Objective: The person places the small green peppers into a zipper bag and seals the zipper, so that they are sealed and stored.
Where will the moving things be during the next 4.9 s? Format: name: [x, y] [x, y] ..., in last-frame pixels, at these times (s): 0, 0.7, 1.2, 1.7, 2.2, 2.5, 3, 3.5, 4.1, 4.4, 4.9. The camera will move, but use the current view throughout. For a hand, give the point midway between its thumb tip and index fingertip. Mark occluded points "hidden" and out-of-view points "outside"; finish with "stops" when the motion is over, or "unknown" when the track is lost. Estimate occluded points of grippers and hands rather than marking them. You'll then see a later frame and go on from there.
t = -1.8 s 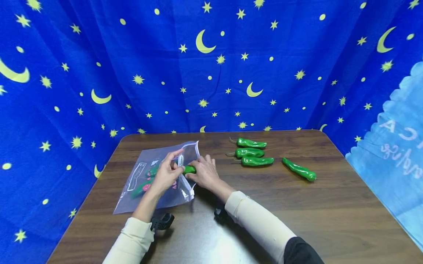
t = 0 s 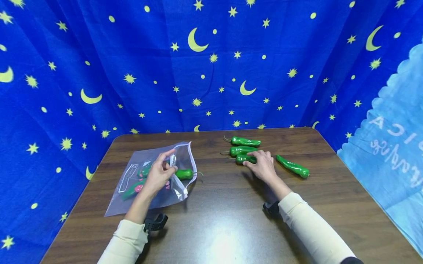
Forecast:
green pepper: [250, 159] [250, 160] [248, 162] [248, 164] [239, 170] [233, 173] [225, 178] [218, 178] [212, 174] [206, 171] [202, 168]
right hand: [244, 159] [249, 159] [249, 163] [248, 165] [239, 172] [233, 175] [226, 180] [219, 180] [212, 176] [207, 172] [202, 169]

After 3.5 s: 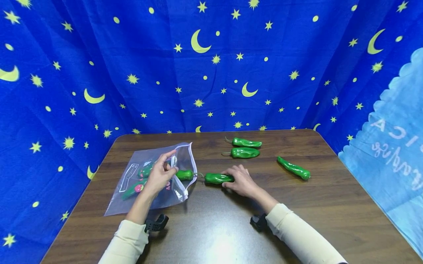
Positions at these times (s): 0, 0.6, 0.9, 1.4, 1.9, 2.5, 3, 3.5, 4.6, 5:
green pepper: [219, 179] [213, 175] [208, 171] [203, 168] [197, 167] [189, 170] [186, 174] [189, 176] stops
right hand: [221, 180] [214, 176] [209, 173] [204, 170] [196, 168] [185, 171] [184, 172] [200, 168] [240, 150] [242, 149]

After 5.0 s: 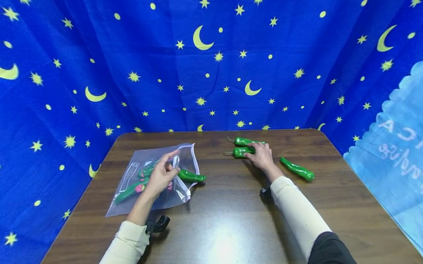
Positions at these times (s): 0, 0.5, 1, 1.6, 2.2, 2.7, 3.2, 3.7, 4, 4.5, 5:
green pepper: [247, 153] [245, 155] [246, 160] [243, 166] [236, 179] [231, 180] [234, 182] [231, 182] [224, 183] [210, 179] [200, 174]
right hand: [245, 149] [245, 152] [246, 160] [244, 166] [237, 179] [231, 180] [234, 182] [230, 182] [224, 183] [211, 179] [201, 174]

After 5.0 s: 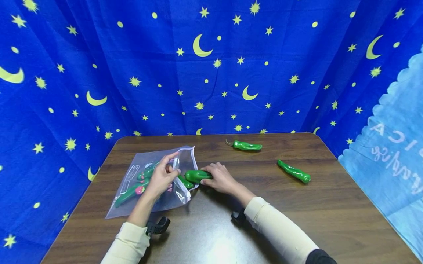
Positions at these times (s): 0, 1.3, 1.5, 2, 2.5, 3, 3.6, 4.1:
green pepper: [200, 176] [185, 171] [182, 173] [186, 175] stops
right hand: [200, 176] [181, 171] [181, 171] [199, 162] [231, 149] [247, 145] [246, 146] [248, 150]

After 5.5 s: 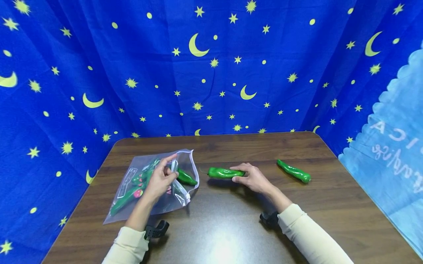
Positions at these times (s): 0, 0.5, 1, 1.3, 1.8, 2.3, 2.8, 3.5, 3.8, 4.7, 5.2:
green pepper: [226, 173] [216, 177] [206, 178] [196, 177] [189, 177] [184, 178] [182, 178] stops
right hand: [229, 175] [219, 178] [209, 179] [201, 178] [191, 178] [185, 180] [182, 177] [212, 173] [228, 172] [284, 166] [297, 172]

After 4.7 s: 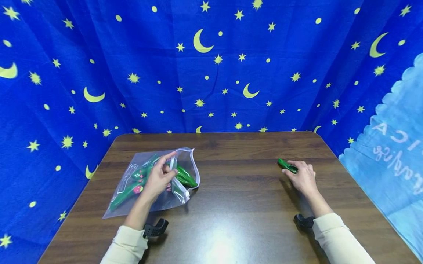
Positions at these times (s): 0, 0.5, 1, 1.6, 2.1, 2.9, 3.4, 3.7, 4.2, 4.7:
long green pepper: [293, 169] [296, 170] [295, 171] [262, 174] [238, 181] [220, 187] [215, 188] [205, 188] [196, 180] [187, 172]
right hand: [285, 166] [299, 171] [301, 174] [268, 176] [245, 183] [227, 188] [220, 189] [212, 189] [201, 183] [191, 174]

